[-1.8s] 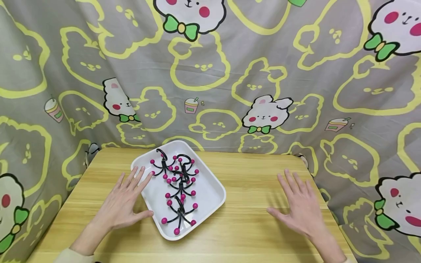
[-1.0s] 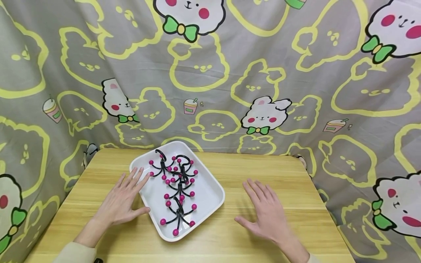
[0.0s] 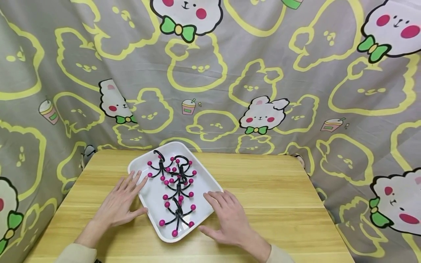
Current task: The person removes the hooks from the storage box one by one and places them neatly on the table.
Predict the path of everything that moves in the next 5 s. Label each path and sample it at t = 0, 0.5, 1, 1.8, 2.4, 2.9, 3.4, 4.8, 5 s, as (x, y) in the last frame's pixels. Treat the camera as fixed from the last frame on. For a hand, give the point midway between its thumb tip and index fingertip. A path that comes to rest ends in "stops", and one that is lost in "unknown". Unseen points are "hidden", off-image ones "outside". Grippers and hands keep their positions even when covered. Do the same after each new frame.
black hook with pink ball tips: (179, 214) (179, 214) (179, 214) (178, 214) (180, 211) (181, 211) (188, 205) (232, 183) (238, 181)
right hand: (200, 212) (186, 213) (177, 212) (177, 207) (179, 205) (179, 202) (188, 194) (236, 169) (243, 168)

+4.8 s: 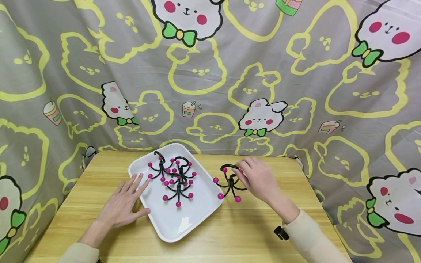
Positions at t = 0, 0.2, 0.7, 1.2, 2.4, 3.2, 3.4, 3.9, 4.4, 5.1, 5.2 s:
black hook with pink ball tips: (231, 183) (237, 181) (246, 178) (243, 176) (233, 173) stops
right hand: (236, 169) (242, 168) (251, 166) (248, 166) (237, 163) (240, 163) (240, 161) (235, 161) (217, 168) (195, 173) (191, 174)

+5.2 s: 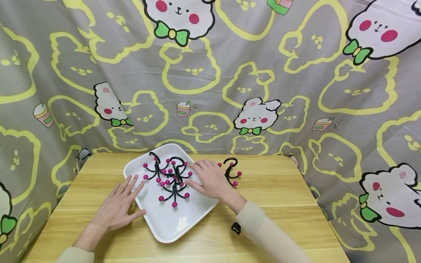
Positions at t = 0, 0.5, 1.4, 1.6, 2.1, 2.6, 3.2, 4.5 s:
black hook with pink ball tips: (174, 188) (174, 188) (175, 188) (175, 188) (177, 188) (176, 188) (180, 188) (213, 193)
right hand: (186, 174) (178, 177) (175, 177) (175, 177) (174, 179) (174, 179) (178, 177) (215, 182)

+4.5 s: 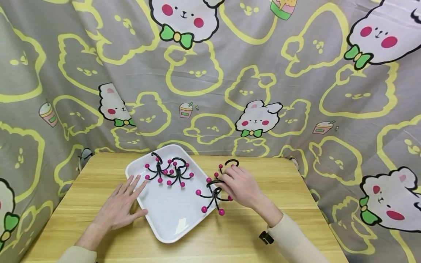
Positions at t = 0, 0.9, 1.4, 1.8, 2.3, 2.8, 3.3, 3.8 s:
black hook with pink ball tips: (215, 194) (240, 195) (252, 190) (258, 185) (261, 181) (263, 179) (261, 177) (260, 175)
right hand: (218, 183) (245, 184) (259, 181) (264, 176) (268, 172) (269, 170) (268, 167) (268, 166)

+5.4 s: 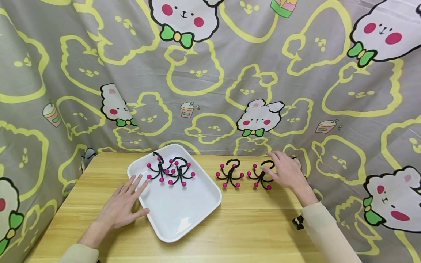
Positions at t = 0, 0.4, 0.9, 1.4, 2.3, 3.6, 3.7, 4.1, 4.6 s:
right hand: (265, 161) (253, 161) (233, 163) (217, 163) (192, 164) (180, 161) stops

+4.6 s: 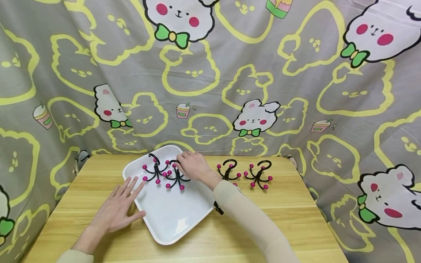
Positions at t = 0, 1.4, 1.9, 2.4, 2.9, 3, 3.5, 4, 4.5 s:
black hook with pink ball tips: (178, 175) (182, 181) (190, 182) (202, 184) (216, 187) (218, 189) (230, 194) (234, 203) (236, 206)
right hand: (177, 164) (182, 169) (191, 169) (204, 170) (220, 174) (223, 175) (235, 184) (240, 191) (243, 194)

